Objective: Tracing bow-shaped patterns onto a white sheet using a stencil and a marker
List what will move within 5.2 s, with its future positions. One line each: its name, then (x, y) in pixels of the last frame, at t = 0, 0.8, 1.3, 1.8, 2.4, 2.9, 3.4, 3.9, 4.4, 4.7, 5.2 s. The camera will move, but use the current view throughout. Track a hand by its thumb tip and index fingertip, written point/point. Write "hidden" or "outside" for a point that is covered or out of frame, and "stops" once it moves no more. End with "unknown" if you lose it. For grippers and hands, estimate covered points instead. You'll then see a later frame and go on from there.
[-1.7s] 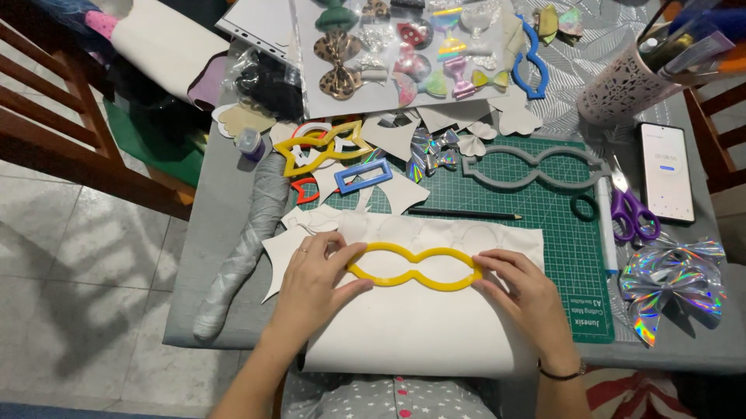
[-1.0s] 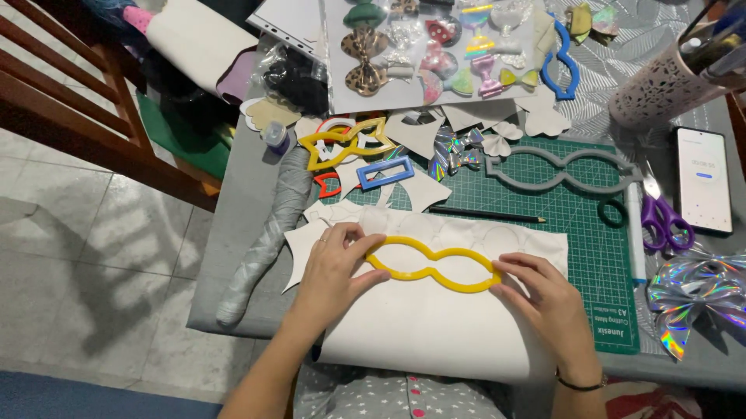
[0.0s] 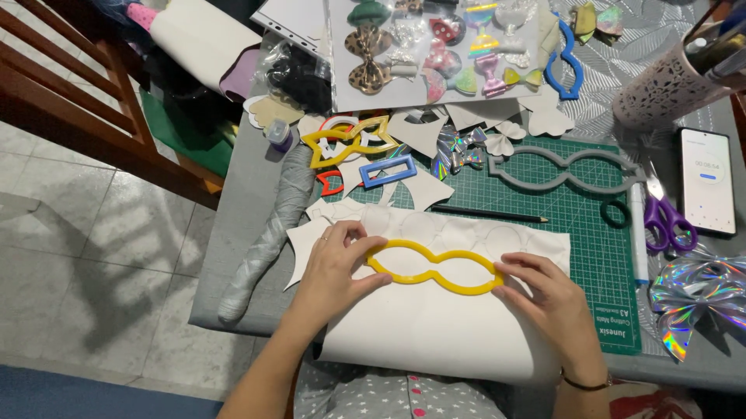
black pencil: (490, 213) (490, 213) (490, 213) (490, 213) (488, 215) (490, 219) (448, 248) (443, 255) (439, 252) (445, 248) (470, 218)
left hand: (389, 280)/(383, 244) (389, 278)/(384, 240) (389, 279)/(394, 242) (397, 280)/(401, 243) (406, 283)/(403, 244) (406, 283)/(404, 242) (393, 276)/(401, 242) (391, 273)/(399, 243) (388, 274)/(400, 243) (394, 274)/(402, 243) (407, 283)/(403, 241)
right hand: (498, 292)/(496, 265) (498, 293)/(496, 267) (496, 293)/(496, 267) (497, 291)/(496, 268) (501, 224)/(503, 212) (461, 232)/(471, 210) (404, 251)/(423, 244) (397, 250)/(415, 248) (393, 253)/(410, 249) (401, 253)/(418, 249) (433, 251)/(444, 243)

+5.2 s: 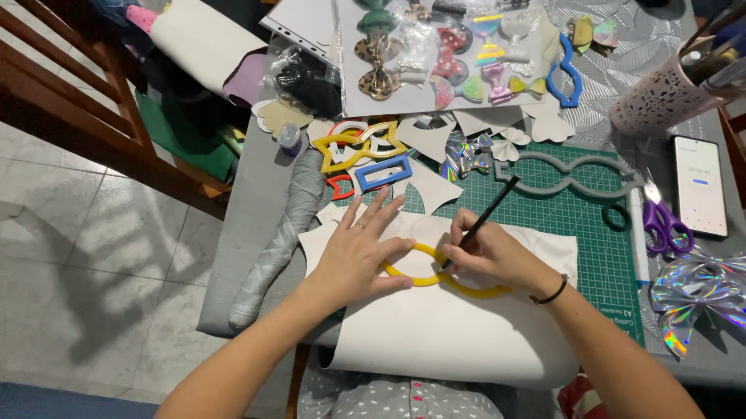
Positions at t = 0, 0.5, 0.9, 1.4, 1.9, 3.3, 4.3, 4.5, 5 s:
black pencil: (480, 222) (498, 226) (466, 253) (456, 259) (502, 291) (570, 282) (527, 268) (536, 269) (554, 247)
right hand: (443, 255)/(454, 247) (460, 253)/(472, 249) (416, 259)/(430, 252) (409, 260)/(423, 254) (451, 272)/(463, 276) (514, 272)/(533, 279) (472, 269)/(486, 268) (481, 277)/(497, 275) (513, 268)/(524, 263)

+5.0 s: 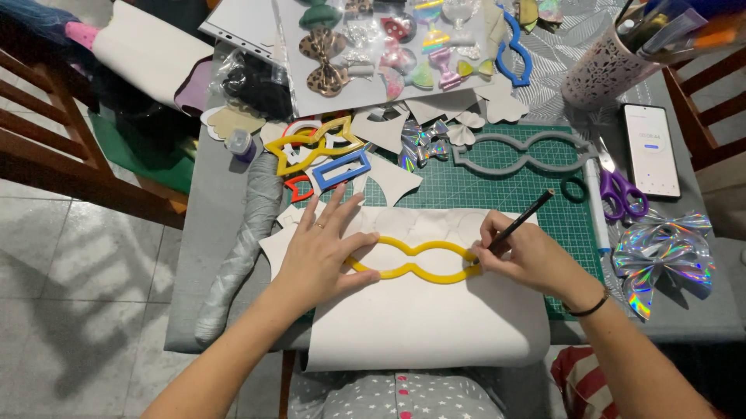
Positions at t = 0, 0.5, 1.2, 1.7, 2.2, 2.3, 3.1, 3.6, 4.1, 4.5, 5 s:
yellow double-oval bow stencil: (411, 260) (412, 271) (465, 304) (481, 287) (482, 294) stops
black pencil: (513, 226) (496, 284) (560, 330) (569, 317) (571, 320) (572, 322) (573, 322) (570, 319) (632, 334) (506, 299) (493, 301)
left hand: (385, 279)/(374, 239) (386, 300)/(375, 251) (354, 309)/(326, 257) (432, 310)/(422, 271) (433, 312)/(423, 279) (432, 312)/(423, 281) (438, 317)/(423, 288) (449, 320)/(453, 279) (449, 317)/(453, 280) (443, 315)/(452, 278) (438, 312)/(452, 276)
right hand: (477, 251)/(487, 245) (475, 278)/(476, 256) (531, 321)/(532, 293) (543, 308)/(542, 279) (545, 310)/(543, 281) (545, 311)/(543, 282) (546, 314)/(544, 285) (544, 309)/(542, 286) (602, 302)/(566, 284) (452, 299)/(469, 295) (444, 296)/(453, 293)

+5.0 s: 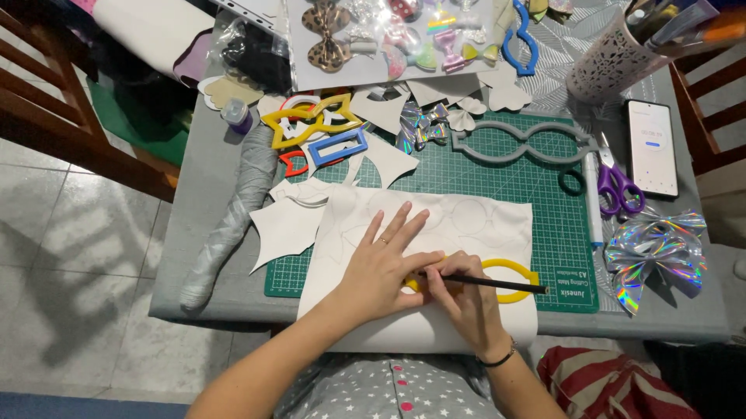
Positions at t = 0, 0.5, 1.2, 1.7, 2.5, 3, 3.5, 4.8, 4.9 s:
black pencil: (481, 282) (480, 277) (516, 243) (534, 242) (485, 276) (516, 305) (547, 301) (593, 297) (589, 297)
left hand: (426, 292)/(442, 256) (425, 294)/(442, 257) (440, 300)/(442, 258) (442, 300)/(444, 257) (433, 299)/(440, 261) (441, 301)/(444, 259) stops
right hand: (433, 275)/(442, 271) (431, 276)/(442, 274) (475, 266)/(486, 260) (486, 264)/(498, 262) (431, 277)/(448, 272) (462, 278)/(479, 283) (486, 276)/(506, 283) (542, 276)/(556, 287) (542, 277)/(556, 289)

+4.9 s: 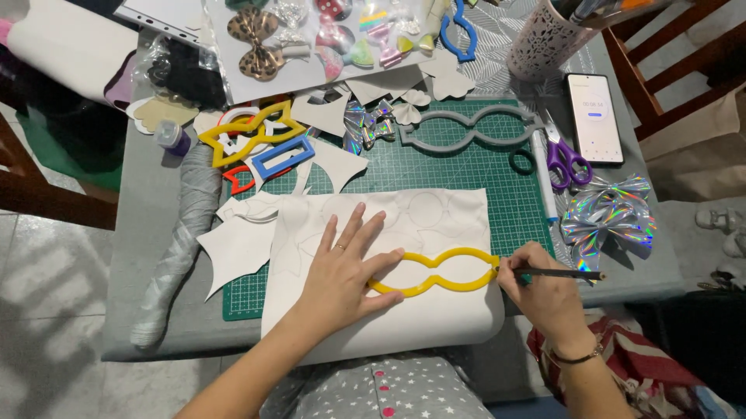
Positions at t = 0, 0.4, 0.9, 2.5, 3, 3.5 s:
yellow double-oval bow stencil: (432, 271) (433, 271) (434, 272) (501, 179) (501, 179) (512, 168)
black pencil: (548, 272) (545, 271) (506, 266) (514, 182) (503, 152) (506, 155)
right hand: (503, 259)/(516, 269) (499, 259)/(514, 268) (455, 270)/(472, 272) (504, 186)/(513, 173) (507, 167)/(522, 159) (390, 55)/(396, 63)

